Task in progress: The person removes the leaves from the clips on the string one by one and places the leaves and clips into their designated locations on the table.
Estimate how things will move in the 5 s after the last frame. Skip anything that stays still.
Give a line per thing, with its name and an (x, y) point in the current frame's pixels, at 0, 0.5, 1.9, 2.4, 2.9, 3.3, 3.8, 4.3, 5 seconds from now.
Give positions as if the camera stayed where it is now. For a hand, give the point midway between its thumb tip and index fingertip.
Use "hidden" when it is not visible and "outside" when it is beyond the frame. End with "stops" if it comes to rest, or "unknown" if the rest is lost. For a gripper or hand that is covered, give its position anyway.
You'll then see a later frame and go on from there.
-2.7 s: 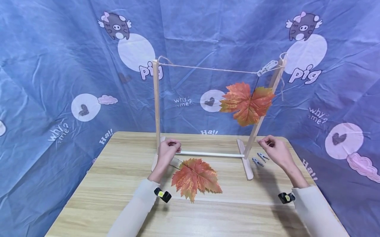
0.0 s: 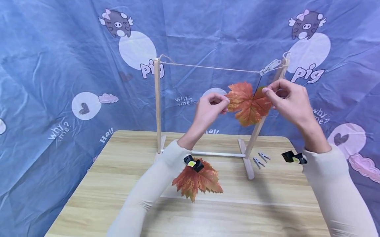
orange artificial maple leaf: (250, 103) (250, 103) (254, 105) (250, 105) (250, 105) (253, 108) (250, 110) (249, 111) (229, 110)
white clothespin: (270, 67) (270, 67) (269, 67) (269, 67) (269, 67) (273, 63) (276, 58) (277, 54) (276, 67)
left hand: (233, 101) (247, 90) (266, 74) (268, 78) (266, 78) (265, 81) (261, 80) (256, 79) (239, 78)
right hand: (271, 91) (277, 76) (281, 59) (281, 60) (280, 59) (285, 55) (288, 51) (288, 50) (288, 64)

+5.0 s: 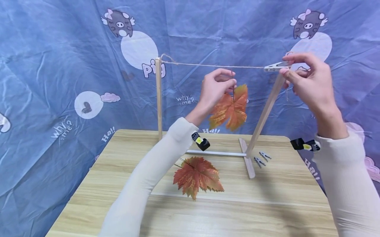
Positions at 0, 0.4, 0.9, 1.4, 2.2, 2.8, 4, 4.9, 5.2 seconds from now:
orange artificial maple leaf: (230, 108) (220, 110) (212, 113) (208, 116) (198, 122) (187, 124) (184, 141) (185, 158) (187, 165)
white clothespin: (277, 67) (278, 74) (276, 83) (274, 89) (273, 98) (272, 106) (270, 120) (271, 135) (274, 139)
left hand: (241, 77) (227, 77) (216, 82) (211, 86) (198, 92) (191, 98) (180, 114) (177, 134) (177, 142)
right hand: (288, 63) (288, 71) (285, 79) (283, 87) (282, 98) (280, 107) (278, 121) (280, 136) (281, 140)

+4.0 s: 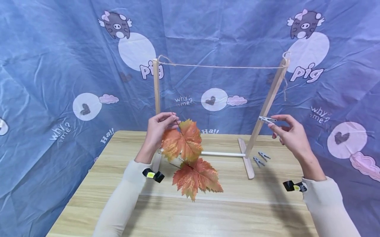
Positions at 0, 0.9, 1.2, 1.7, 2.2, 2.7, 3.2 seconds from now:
orange artificial maple leaf: (182, 142) (183, 159) (185, 166) (188, 173) (189, 177) (192, 178) (192, 179)
white clothespin: (268, 120) (269, 135) (272, 139) (273, 144) (274, 148) (275, 153) (278, 158)
left hand: (178, 115) (176, 135) (175, 143) (175, 152) (176, 159) (179, 163) (180, 164)
right hand: (276, 121) (278, 136) (280, 140) (280, 146) (282, 150) (283, 156) (285, 163)

